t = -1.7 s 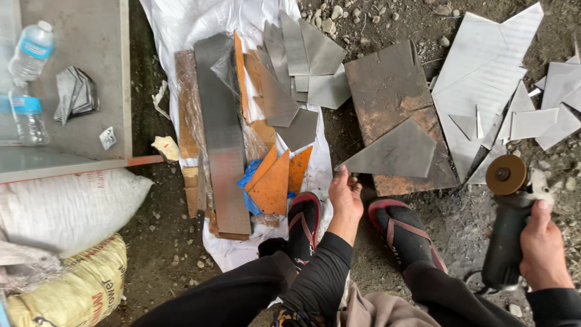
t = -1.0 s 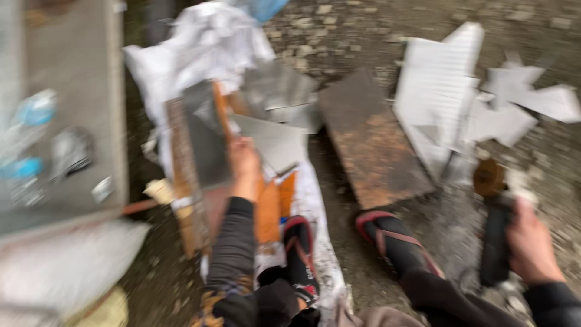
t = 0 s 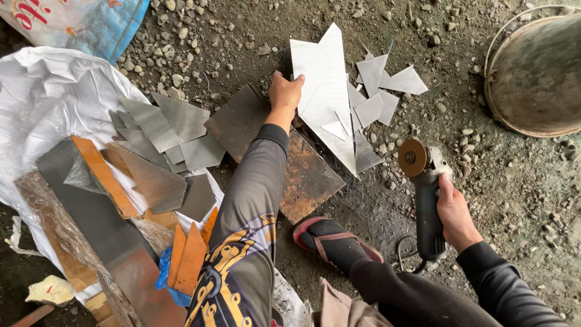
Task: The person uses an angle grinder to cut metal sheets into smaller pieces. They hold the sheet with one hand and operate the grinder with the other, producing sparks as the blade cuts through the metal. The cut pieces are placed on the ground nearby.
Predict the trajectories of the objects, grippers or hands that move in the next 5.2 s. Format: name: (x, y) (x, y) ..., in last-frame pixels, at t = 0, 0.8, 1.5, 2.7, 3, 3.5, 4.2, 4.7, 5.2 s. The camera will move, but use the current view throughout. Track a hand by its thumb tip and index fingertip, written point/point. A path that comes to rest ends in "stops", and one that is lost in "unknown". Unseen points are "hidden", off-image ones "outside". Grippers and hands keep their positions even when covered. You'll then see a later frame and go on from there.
angle grinder: (427, 195) (429, 191) (399, 201) (392, 211) (390, 211) (384, 209) (381, 204) (379, 203) (384, 194)
large notched metal sheet: (324, 91) (255, 99) (297, 158) (315, 153) (314, 151) (311, 150) (306, 150) (309, 149) (310, 147)
left hand: (303, 76)/(278, 72) (232, 115)/(236, 113) (291, 188)/(293, 190) (305, 183)/(274, 155) (306, 182)/(275, 154) (307, 180)/(275, 155) (309, 177)/(273, 158) stops
right hand: (446, 174)/(425, 185) (449, 172)/(428, 182) (412, 188)/(398, 194) (399, 195)/(391, 200) (395, 195)/(390, 200) (384, 197)/(390, 195) (375, 194)/(386, 191) (374, 194)/(384, 189) (379, 184)/(392, 185)

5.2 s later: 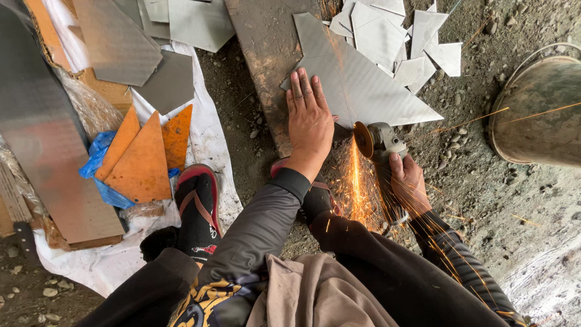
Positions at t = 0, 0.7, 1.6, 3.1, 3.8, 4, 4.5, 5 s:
angle grinder: (386, 165) (385, 157) (386, 150) (386, 141) (386, 135) (385, 133) (383, 128) (385, 140)
left hand: (335, 114)/(312, 75) (324, 105)/(311, 74) (321, 105)/(313, 76) (327, 109)/(314, 77) (325, 107)/(314, 77) (322, 107)/(314, 77) (325, 111)/(313, 79) (334, 115)/(314, 77)
right hand: (394, 154)/(392, 160) (394, 146)/(393, 156) (393, 140)/(392, 149) (392, 130)/(390, 137) (392, 123)/(391, 132) (391, 123)/(390, 131) (390, 116)/(390, 128) (391, 130)/(392, 142)

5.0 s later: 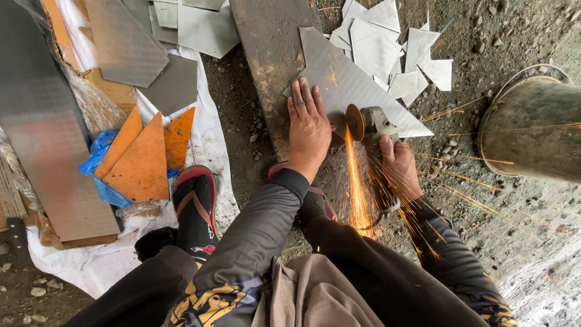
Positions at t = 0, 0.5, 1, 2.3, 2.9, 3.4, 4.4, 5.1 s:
angle grinder: (378, 147) (380, 167) (380, 173) (379, 168) (378, 165) (377, 163) (377, 156) (376, 156)
right hand: (384, 138)/(384, 149) (387, 154)/(384, 162) (389, 161)/(386, 173) (385, 156)/(386, 170) (386, 152)/(387, 170) (385, 151)/(388, 167) (385, 145)/(385, 159) (384, 144)/(385, 159)

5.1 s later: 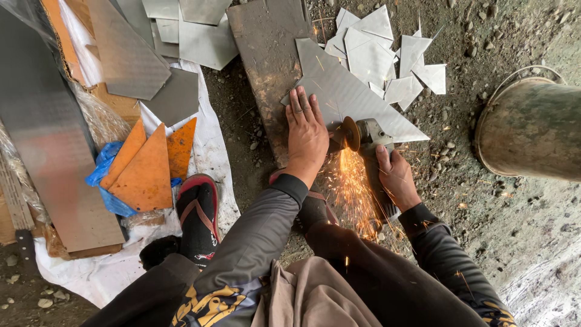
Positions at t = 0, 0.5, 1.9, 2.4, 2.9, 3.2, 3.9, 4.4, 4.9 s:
angle grinder: (374, 160) (373, 158) (371, 153) (391, 166) (395, 178) (410, 177) (379, 156) (373, 146) (373, 144)
large notched metal sheet: (341, 103) (342, 103) (342, 103) (346, 105) (346, 104) (326, 95) (261, 122) (255, 123) (253, 123)
left hand: (325, 128)/(310, 94) (322, 125)/(310, 92) (316, 123)/(310, 94) (324, 106)/(316, 99) (316, 99)/(342, 59) (322, 67)/(314, 64) (238, 90)/(232, 95) (233, 89)/(226, 93) (233, 89)/(226, 95)
right hand: (381, 148)/(383, 163) (380, 146)/(383, 161) (378, 141)/(381, 156) (407, 151)/(393, 159) (415, 164)/(395, 174) (433, 169)/(408, 170) (394, 142)/(386, 150) (387, 130)/(378, 137) (385, 128)/(377, 137)

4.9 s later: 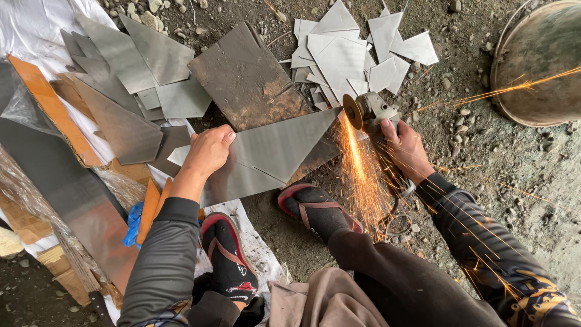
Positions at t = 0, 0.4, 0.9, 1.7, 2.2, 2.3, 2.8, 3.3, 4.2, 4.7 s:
angle grinder: (381, 138) (381, 139) (386, 146) (428, 149) (427, 152) (428, 152) (416, 157) (387, 163) (381, 159) (379, 163)
large notched metal sheet: (257, 158) (257, 160) (264, 158) (322, 115) (330, 105) (330, 105) (334, 99) (335, 96) (324, 96) (324, 96)
left hand: (232, 134)/(229, 141) (232, 136)/(228, 142) (236, 138)/(231, 142) (336, 140)/(343, 141) (304, 142)/(299, 139) (267, 140)/(250, 135) (278, 153)/(243, 136) (285, 150)/(294, 125) (295, 147)/(292, 122) (299, 146)/(293, 130)
right hand: (385, 120)/(386, 128) (383, 122)/(388, 135) (386, 125)/(394, 139) (447, 133)/(433, 143) (444, 133)/(430, 145) (443, 133)/(428, 147) (430, 138)/(418, 151) (392, 150)/(393, 152) (383, 149)/(389, 152) (381, 151)/(385, 151)

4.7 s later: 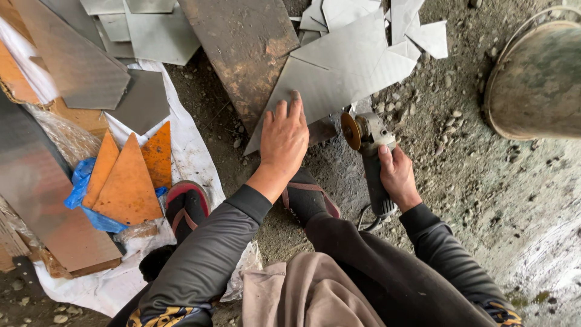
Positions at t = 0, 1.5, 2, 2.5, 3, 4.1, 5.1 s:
angle grinder: (374, 158) (372, 150) (373, 142) (374, 145) (373, 139) (372, 137) (372, 132)
left hand: (298, 123)/(294, 103) (300, 127)/(294, 110) (303, 123)/(295, 109) (303, 125)/(295, 110) (304, 126)/(295, 116) (302, 127)/(294, 120) (303, 121)/(295, 115)
right hand: (384, 147)/(379, 147) (381, 140)/(377, 144) (381, 132)/(383, 145) (382, 135)/(379, 138) (381, 128)/(378, 135) (378, 126)/(379, 134) (377, 119)/(378, 129)

